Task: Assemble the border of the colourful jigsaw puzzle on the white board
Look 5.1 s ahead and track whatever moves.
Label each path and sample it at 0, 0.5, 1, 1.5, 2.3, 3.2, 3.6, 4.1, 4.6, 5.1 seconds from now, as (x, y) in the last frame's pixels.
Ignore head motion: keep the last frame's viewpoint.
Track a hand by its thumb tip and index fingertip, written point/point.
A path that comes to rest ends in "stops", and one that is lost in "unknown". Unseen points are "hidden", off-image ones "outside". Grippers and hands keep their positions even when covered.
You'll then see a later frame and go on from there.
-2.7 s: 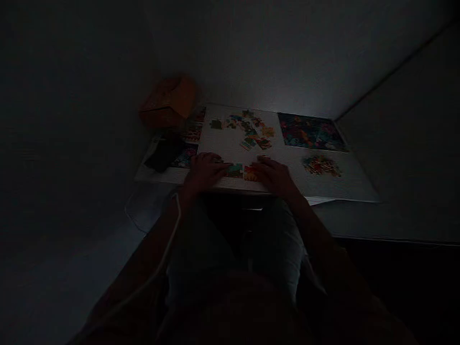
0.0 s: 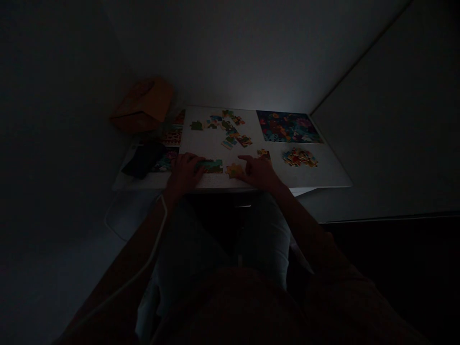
right hand: (232, 174)/(236, 157) (234, 177)/(242, 169) (237, 181)/(234, 167) (241, 169)/(245, 159) (249, 165)/(249, 156) (227, 129)/(230, 124) (246, 129)/(248, 127) (230, 138)/(234, 133) (225, 119)/(230, 114) (225, 117)/(226, 112)

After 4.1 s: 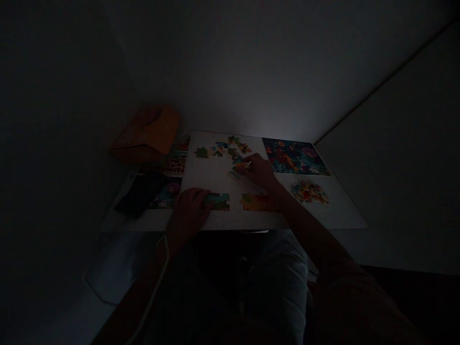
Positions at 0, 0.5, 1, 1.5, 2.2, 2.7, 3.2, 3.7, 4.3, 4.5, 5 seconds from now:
green and yellow puzzle piece: (234, 140) (235, 140) (233, 141) (288, 176) (249, 196) (236, 202) stops
left hand: (209, 204)/(211, 193) (210, 204)/(214, 193) (209, 205)/(213, 193) (209, 203)/(210, 193) (212, 203)/(210, 193) (212, 204)/(211, 192) (223, 214)/(225, 199) (228, 219)/(232, 202) (229, 219)/(232, 202) (229, 220)/(232, 203) (227, 215)/(226, 196)
right hand: (238, 167)/(242, 162) (232, 145)/(237, 139) (232, 143)/(234, 138) (285, 208)/(296, 161) (255, 196)/(248, 183) (243, 208)/(240, 194) (241, 219)/(234, 205) (248, 215)/(245, 198) (245, 221)/(238, 203) (244, 221)/(239, 204) (246, 221)/(242, 205)

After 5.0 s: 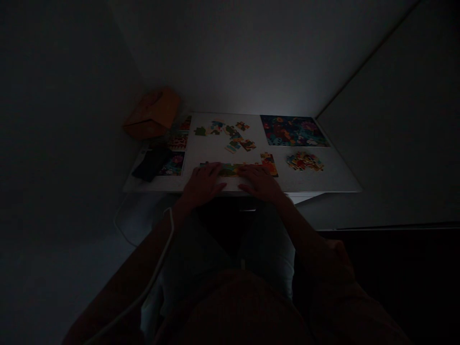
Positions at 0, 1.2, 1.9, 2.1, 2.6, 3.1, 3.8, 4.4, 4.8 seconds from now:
light blue and green puzzle piece: (232, 147) (232, 147) (232, 147) (232, 147) (227, 148) (220, 142) stops
left hand: (222, 180)/(221, 165) (193, 166)/(185, 154) (202, 156)/(200, 149) (227, 153)/(220, 145) (216, 151)/(222, 148) (221, 152)/(223, 148) (212, 137)/(216, 135) (215, 136)/(215, 136) (215, 135)/(215, 136)
right hand: (240, 185)/(237, 174) (253, 174)/(258, 163) (265, 160)/(264, 154) (265, 159)/(264, 156) (264, 160)/(265, 156) (264, 160)/(264, 156) (258, 147)/(261, 146) (251, 147)/(249, 138) (250, 150)/(251, 141)

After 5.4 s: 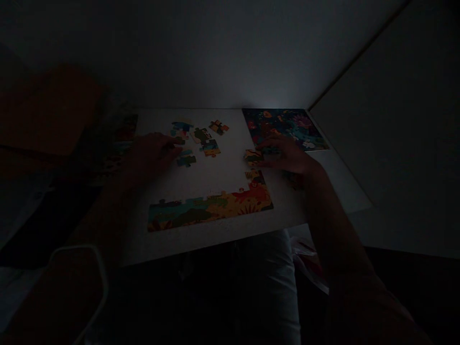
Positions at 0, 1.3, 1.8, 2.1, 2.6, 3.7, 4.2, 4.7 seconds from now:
green puzzle piece: hidden hidden hidden hidden (155, 143) (201, 148) (204, 147) (245, 146)
left hand: (179, 149)/(180, 146) (186, 165)/(180, 150) (184, 167)/(179, 153) (165, 138)/(161, 137) (158, 148)/(153, 137) (196, 152)/(188, 148) (182, 136)/(180, 143) (174, 139)/(170, 142)
right hand: (256, 167)/(255, 153) (249, 166)/(247, 155) (245, 154)/(245, 148) (211, 138)/(210, 134) (200, 144)/(201, 139) (205, 164)/(204, 137) (211, 159)/(209, 135) (251, 152)/(252, 136)

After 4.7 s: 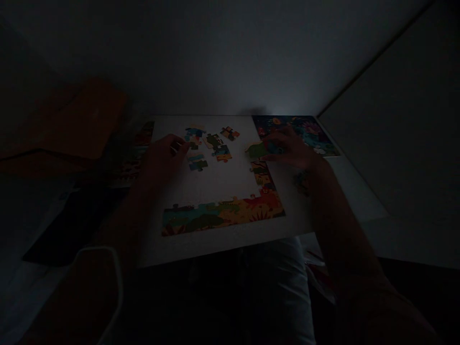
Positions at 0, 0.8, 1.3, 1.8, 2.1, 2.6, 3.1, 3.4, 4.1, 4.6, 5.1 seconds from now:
blue and orange puzzle piece: (223, 154) (223, 154) (223, 154) (223, 154) (223, 154) (223, 154) (223, 154) (223, 154) (221, 165) (217, 173) (217, 173)
left hand: (189, 144)/(185, 147) (188, 144)/(184, 148) (187, 144)/(183, 147) (187, 144)/(182, 148) (186, 143)/(181, 146) (186, 141)/(181, 145) (199, 160)/(189, 151) (200, 171)/(191, 155) (197, 168)/(191, 152) (194, 164)/(188, 154) (191, 157)/(187, 150)
right hand: (263, 157)/(263, 142) (256, 161)/(259, 144) (256, 161)/(261, 143) (256, 161)/(255, 146) (257, 160)/(256, 147) (257, 160)/(255, 147) (259, 153)/(259, 144) (257, 153)/(256, 145) (223, 174)/(222, 156) (228, 152)/(230, 137) (230, 156)/(229, 151)

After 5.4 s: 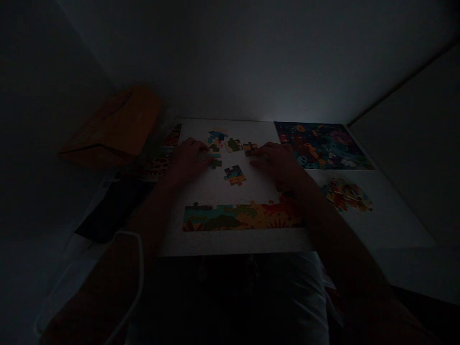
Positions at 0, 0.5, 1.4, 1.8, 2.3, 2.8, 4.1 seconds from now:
blue and orange puzzle piece: (235, 175) (234, 176) (233, 173) (235, 169) (239, 173) (201, 197) (194, 197)
left hand: (211, 158)/(208, 152) (209, 154)/(207, 151) (207, 148)/(203, 148) (208, 146)/(203, 147) (198, 131)/(198, 139) unknown
right hand: (252, 160)/(250, 156) (235, 183)/(238, 167) (237, 181)/(233, 167) (237, 179)/(236, 159) (237, 179)/(240, 168) (198, 201)/(207, 189) (209, 205)/(204, 186)

